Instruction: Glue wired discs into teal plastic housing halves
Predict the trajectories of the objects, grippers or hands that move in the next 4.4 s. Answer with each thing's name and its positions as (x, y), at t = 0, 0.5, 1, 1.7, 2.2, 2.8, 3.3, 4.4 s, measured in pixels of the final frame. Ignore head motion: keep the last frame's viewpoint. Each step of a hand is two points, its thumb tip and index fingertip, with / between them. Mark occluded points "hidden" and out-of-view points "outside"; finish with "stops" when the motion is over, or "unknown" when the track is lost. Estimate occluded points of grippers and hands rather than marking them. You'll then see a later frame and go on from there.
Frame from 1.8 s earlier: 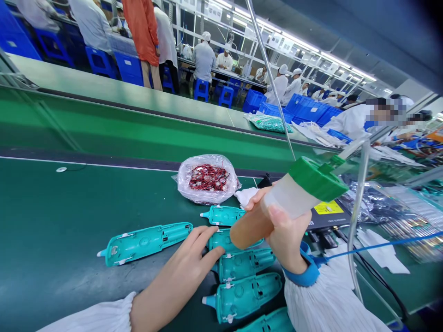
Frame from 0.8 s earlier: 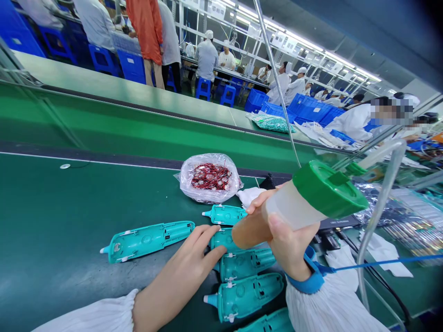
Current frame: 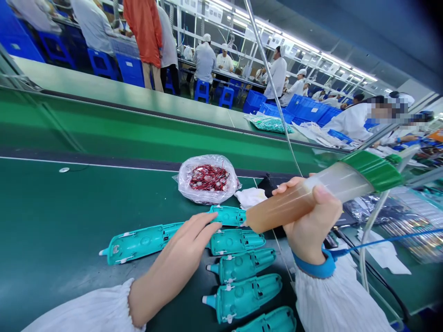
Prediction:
glue syringe with green cap: (318, 194) (289, 194) (287, 194) (279, 186) (274, 182) (273, 183) (271, 184) (273, 181)
left hand: (202, 235)/(221, 228) (211, 224)/(221, 218) (213, 222)/(221, 210) (205, 232)/(221, 224) (206, 232)/(221, 223) (204, 232)/(221, 225) (207, 231)/(221, 224) (209, 229)/(220, 226)
right hand: (314, 187)/(310, 177) (283, 187)/(283, 187) (277, 188)/(276, 187) (261, 187)/(259, 189) (251, 185)/(253, 188) (248, 185)/(248, 187) (251, 185)/(251, 187) (257, 178)/(257, 181)

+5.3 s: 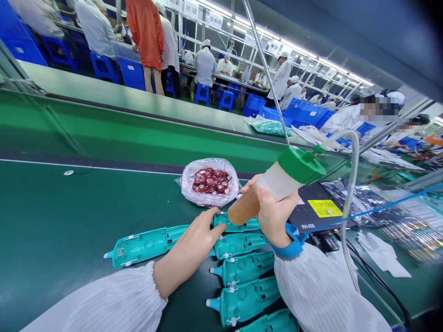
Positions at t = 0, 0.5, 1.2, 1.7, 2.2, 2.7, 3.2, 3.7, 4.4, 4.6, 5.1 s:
glue syringe with green cap: (273, 185) (272, 185) (347, 176) (230, 201) (214, 208) (214, 208) (209, 207) (198, 206) (196, 207) (197, 207) (191, 210)
teal plastic housing half: (150, 244) (150, 244) (150, 244) (180, 262) stops
left hand: (210, 232)/(222, 227) (209, 233)/(222, 229) (129, 266)/(139, 224) (164, 285)/(172, 255) (167, 289)/(176, 262) (166, 291)/(176, 262) (167, 290)/(177, 264) (168, 288)/(176, 261) stops
right hand: (256, 186)/(254, 187) (257, 184)/(260, 184) (379, 162)/(367, 165) (233, 178)/(231, 182) (206, 191)/(212, 192) (205, 194)/(210, 193) (192, 195)/(203, 193) (170, 210)/(180, 210) (166, 218)/(173, 212) (167, 218)/(175, 216) (160, 224)/(168, 211)

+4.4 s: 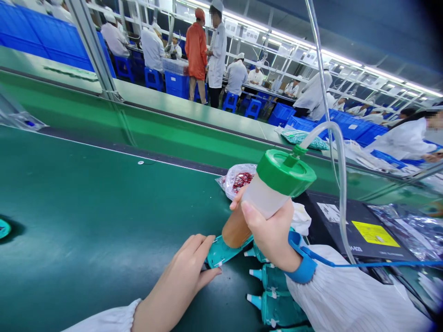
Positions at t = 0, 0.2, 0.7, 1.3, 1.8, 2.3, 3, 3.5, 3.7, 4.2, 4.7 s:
left hand: (213, 269)/(222, 244) (213, 269)/(222, 243) (214, 269)/(222, 244) (214, 268)/(223, 246) (218, 262)/(223, 243) (217, 265)/(224, 247) (218, 261)/(224, 246) (216, 263)/(223, 246) (216, 262)/(223, 246) (216, 260)/(224, 247) (216, 264)/(224, 244)
right hand: (239, 203)/(242, 199) (240, 203)/(244, 203) (237, 206)/(241, 198) (240, 206)/(248, 197) (236, 203)/(246, 189) (241, 194)/(250, 183) (239, 200)/(250, 188) (242, 198)/(252, 188) (242, 200)/(251, 185) (242, 195)/(251, 185) (243, 198)/(252, 185)

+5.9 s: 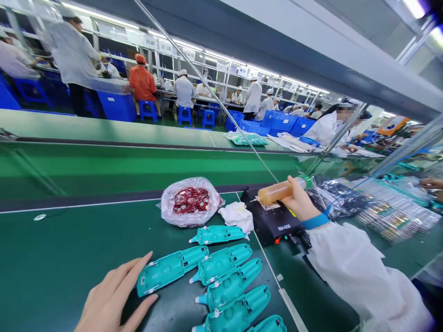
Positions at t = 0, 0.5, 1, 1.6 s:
glue syringe with green cap: (282, 190) (272, 190) (275, 185) (275, 185)
left hand: (147, 288)/(151, 253) (187, 204)/(186, 204) (196, 200)/(194, 194) (190, 189)/(190, 184)
right hand: (285, 174)/(282, 175) (278, 176)/(278, 181) (290, 183)/(293, 205) (291, 210)/(290, 234)

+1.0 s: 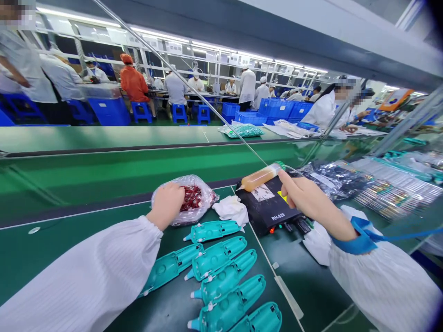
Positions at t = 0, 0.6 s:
left hand: (189, 199)/(187, 193) (179, 189)/(180, 184)
right hand: (279, 173)/(284, 195) (277, 201)/(279, 225)

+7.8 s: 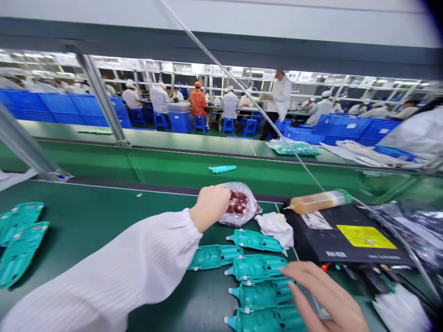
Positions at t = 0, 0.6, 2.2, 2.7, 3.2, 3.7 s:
small wired metal disc: hidden (226, 193) (267, 318) (267, 324) stops
left hand: (233, 204)/(229, 197) (231, 194)/(227, 194) outside/(252, 316) (250, 331)/(254, 327) (252, 331)/(256, 326) unknown
right hand: (295, 284)/(282, 275) (268, 250)/(259, 254) (288, 319)/(278, 325) (286, 320)/(279, 331) (286, 321)/outside (286, 325)/(275, 325)

